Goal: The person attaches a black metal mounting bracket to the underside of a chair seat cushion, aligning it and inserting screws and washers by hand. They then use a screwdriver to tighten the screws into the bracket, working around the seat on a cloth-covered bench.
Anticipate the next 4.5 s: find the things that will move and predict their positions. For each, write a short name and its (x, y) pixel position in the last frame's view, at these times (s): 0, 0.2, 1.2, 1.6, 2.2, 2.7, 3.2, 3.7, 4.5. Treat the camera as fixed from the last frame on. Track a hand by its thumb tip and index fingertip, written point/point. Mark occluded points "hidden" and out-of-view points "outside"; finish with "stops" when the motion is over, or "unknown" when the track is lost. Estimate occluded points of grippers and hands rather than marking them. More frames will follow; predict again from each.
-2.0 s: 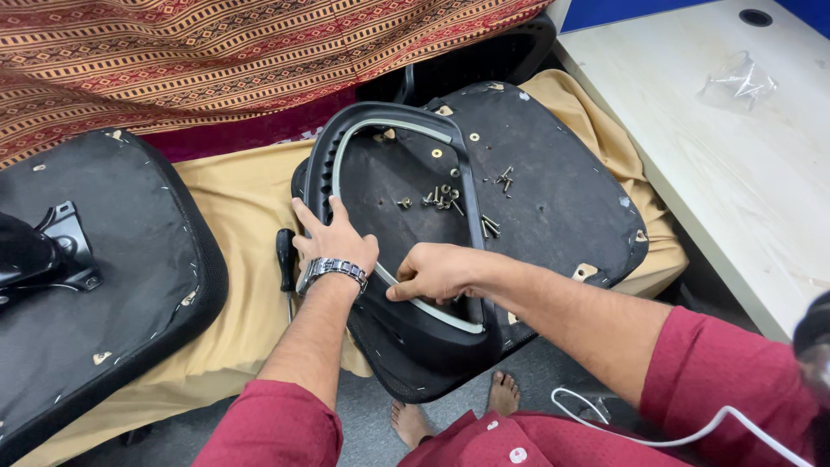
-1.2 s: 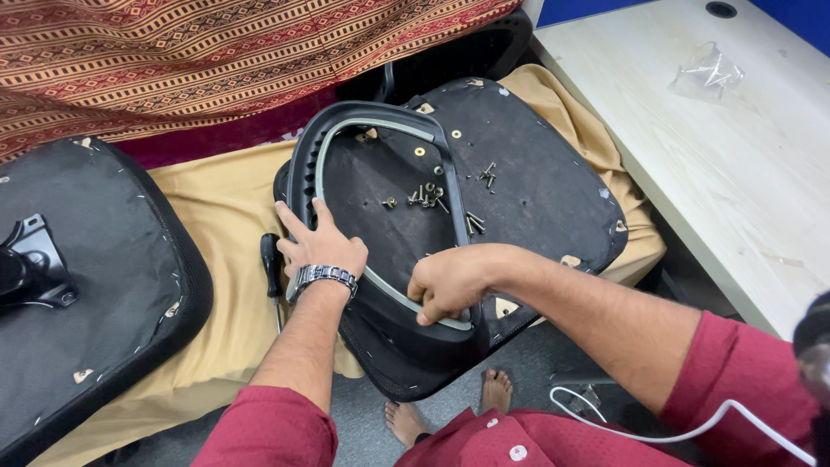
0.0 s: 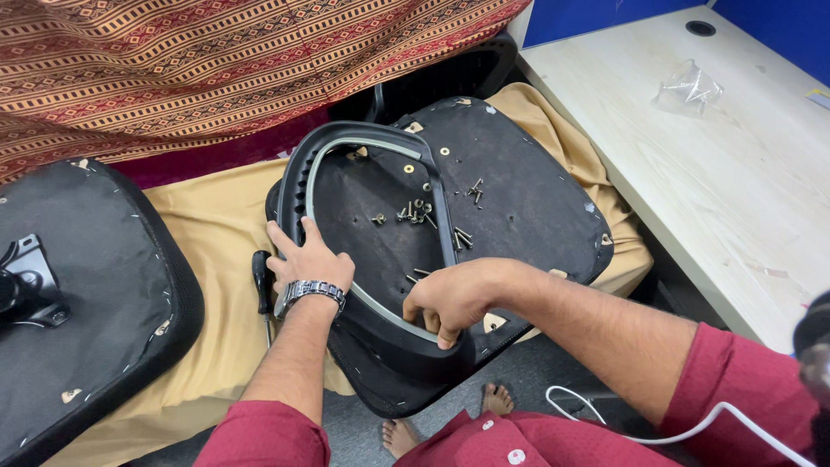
black plastic loop armrest: (292, 227) (292, 226) (307, 242) (310, 247) (307, 251) (299, 256) (357, 173) (404, 215) (456, 219)
small metal screw: hidden hidden (482, 206) (456, 176) hidden hidden hidden hidden hidden
left hand: (340, 262)/(304, 217) (337, 259)/(303, 218) (355, 271)/(280, 240) (327, 264)/(281, 246) (469, 281)/(439, 276) (447, 279)/(430, 278) (392, 223)/(400, 205) (323, 246)/(346, 251) (359, 278)/(352, 263)
right hand: (446, 350)/(413, 328) (421, 301)/(412, 296) (482, 214)/(490, 208) (457, 181)/(459, 182) (463, 194)/(465, 198) (473, 213)/(471, 205) (383, 261)/(384, 288) (417, 234)/(403, 252) (485, 191)/(460, 220)

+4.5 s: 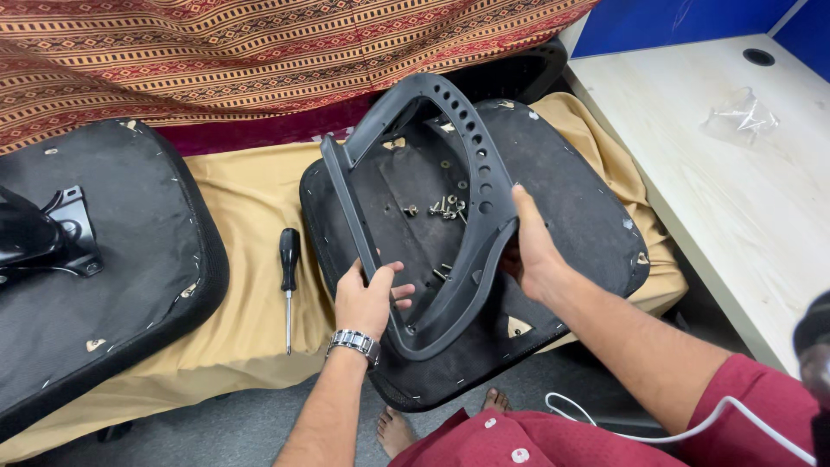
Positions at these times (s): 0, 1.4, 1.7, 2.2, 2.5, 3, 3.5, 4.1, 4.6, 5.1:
black plastic loop armrest: (486, 221) (508, 233) stops
black-handled screwdriver: (288, 283) (288, 283) (294, 271) (348, 212) (383, 214) (407, 210) (390, 223) (372, 247) (377, 251) (380, 228)
left hand: (384, 266)/(378, 252) (301, 326)/(289, 321) (309, 316)/(306, 316) (378, 269)/(380, 258) (409, 269)/(404, 253) (416, 266)/(408, 258) (378, 298)/(367, 293) (406, 286)/(391, 279) (405, 283)/(398, 277) (416, 329)/(416, 327)
right hand: (519, 196)/(489, 222) (406, 241)/(408, 249) (406, 266)/(413, 274) (407, 261)/(410, 272) (411, 253)/(405, 253) (411, 247)/(404, 254) (411, 250)/(410, 255) (401, 266)/(407, 269) (408, 262)/(412, 273) (414, 238)/(409, 258)

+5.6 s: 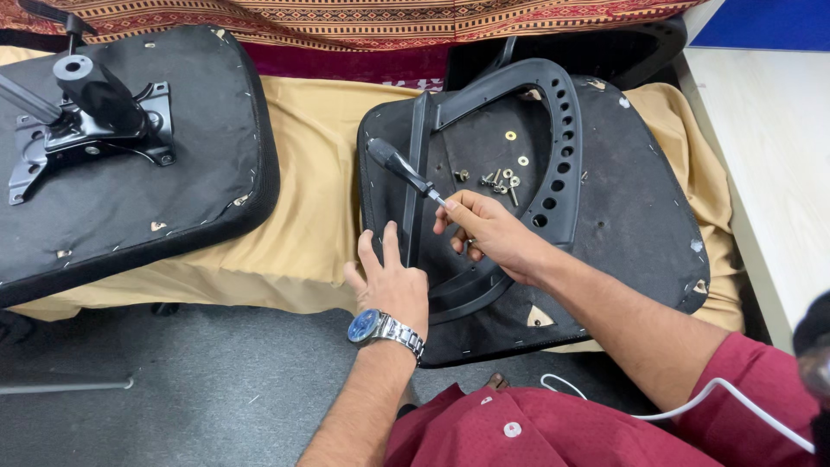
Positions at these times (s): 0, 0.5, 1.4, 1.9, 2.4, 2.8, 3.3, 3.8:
black-handled screwdriver: (420, 184) (423, 185) (437, 191) (442, 228) (447, 234) (443, 235) (439, 242) (435, 245)
left hand: (414, 288)/(417, 291) (408, 286)/(408, 279) (418, 294)/(424, 290) (415, 294)/(424, 287) (415, 289)/(422, 282) (417, 281)/(418, 262) (412, 288)/(413, 263) (378, 276)/(379, 269)
right hand: (448, 202)/(441, 220) (451, 201)/(442, 218) (434, 243)/(429, 235) (432, 267)/(429, 261) (435, 272)/(429, 266) (431, 276)/(424, 267) (429, 282)/(422, 275) (425, 284)/(422, 275)

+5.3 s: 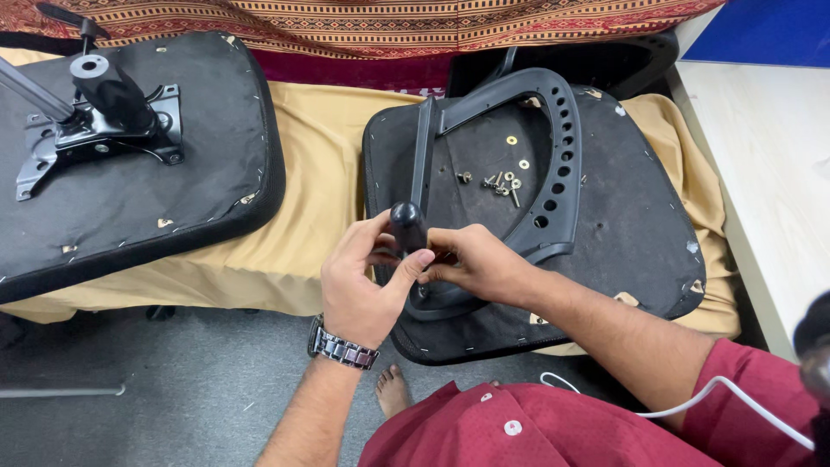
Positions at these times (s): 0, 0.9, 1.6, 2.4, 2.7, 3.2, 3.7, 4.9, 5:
black-handled screwdriver: (411, 246) (430, 247) (427, 254) (445, 235) (444, 235) (442, 240) (442, 252) (418, 243) (414, 244)
left hand: (431, 252)/(400, 211) (414, 258)/(412, 243) (422, 293)/(415, 277) (407, 282)/(398, 260) (410, 280)/(411, 265) (414, 280)/(421, 268) (421, 285)/(427, 269) (420, 281)/(418, 267) (419, 281)/(419, 262)
right hand: (421, 275)/(412, 251) (430, 272)/(417, 256) (428, 277)/(427, 262) (433, 267)/(428, 253) (434, 267)/(430, 254) (433, 272)/(429, 259) (424, 285)/(402, 251) stops

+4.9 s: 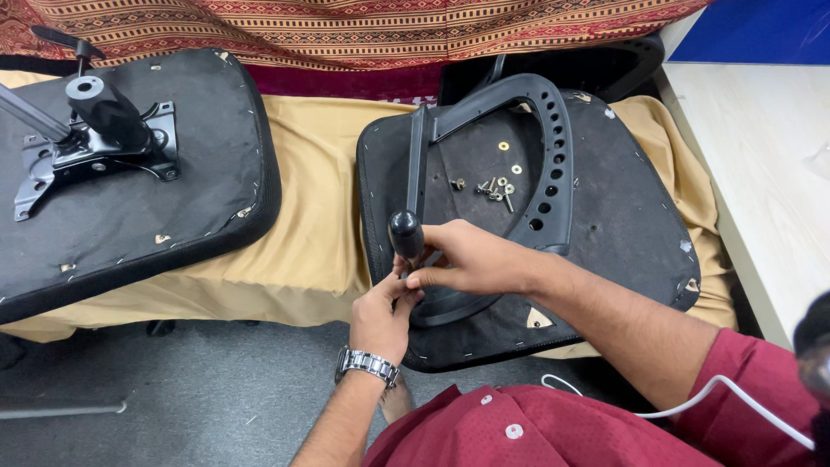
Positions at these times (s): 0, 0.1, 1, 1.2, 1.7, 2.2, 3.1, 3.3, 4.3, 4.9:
black-handled screwdriver: (411, 253) (408, 254) (401, 257) (395, 254) (404, 254) (408, 260) (417, 254) (413, 257) (428, 245) (425, 249)
right hand: (411, 285)/(400, 263) (409, 280)/(397, 261) (400, 288)/(403, 257) (401, 283)/(387, 260) (404, 285)/(389, 255) (409, 290)/(406, 257) (421, 277)/(408, 263) (415, 285)/(406, 260) (419, 275)/(418, 258) (418, 281)/(415, 264)

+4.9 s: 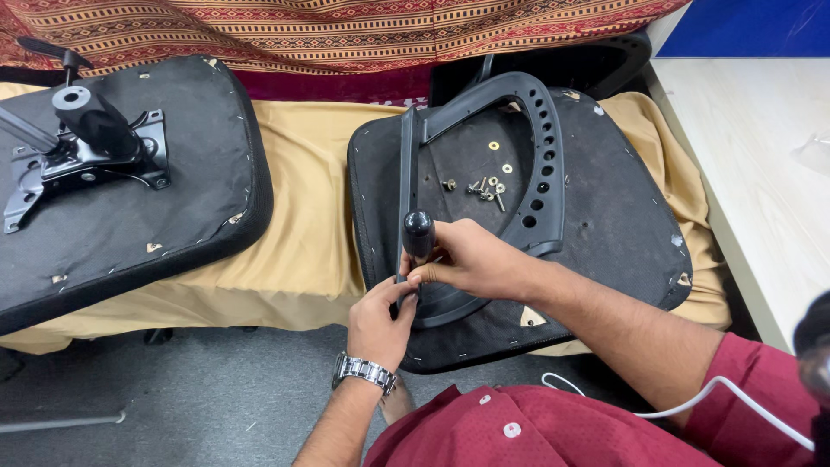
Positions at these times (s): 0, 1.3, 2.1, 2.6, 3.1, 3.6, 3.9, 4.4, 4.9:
black plastic loop armrest: (538, 224) (538, 229) (528, 234) (525, 238) (527, 238) (527, 236) (524, 237) (532, 235) (532, 237)
black-handled screwdriver: (419, 249) (396, 279) (386, 289) (382, 298) (380, 289) (380, 285) (390, 278) (385, 287) (401, 274)
left hand: (414, 296)/(412, 282) (413, 300)/(407, 290) (407, 303)/(396, 303) (409, 307)/(402, 299) (410, 306)/(399, 303) (409, 304)/(408, 304) (409, 307)/(402, 301) stops
right hand: (413, 281)/(409, 265) (400, 301)/(387, 280) (393, 313)/(381, 279) (389, 326)/(392, 293) (391, 316)/(383, 292) (385, 315)/(372, 291) (388, 311)/(394, 275) (397, 314)/(386, 292) (391, 314)/(403, 278)

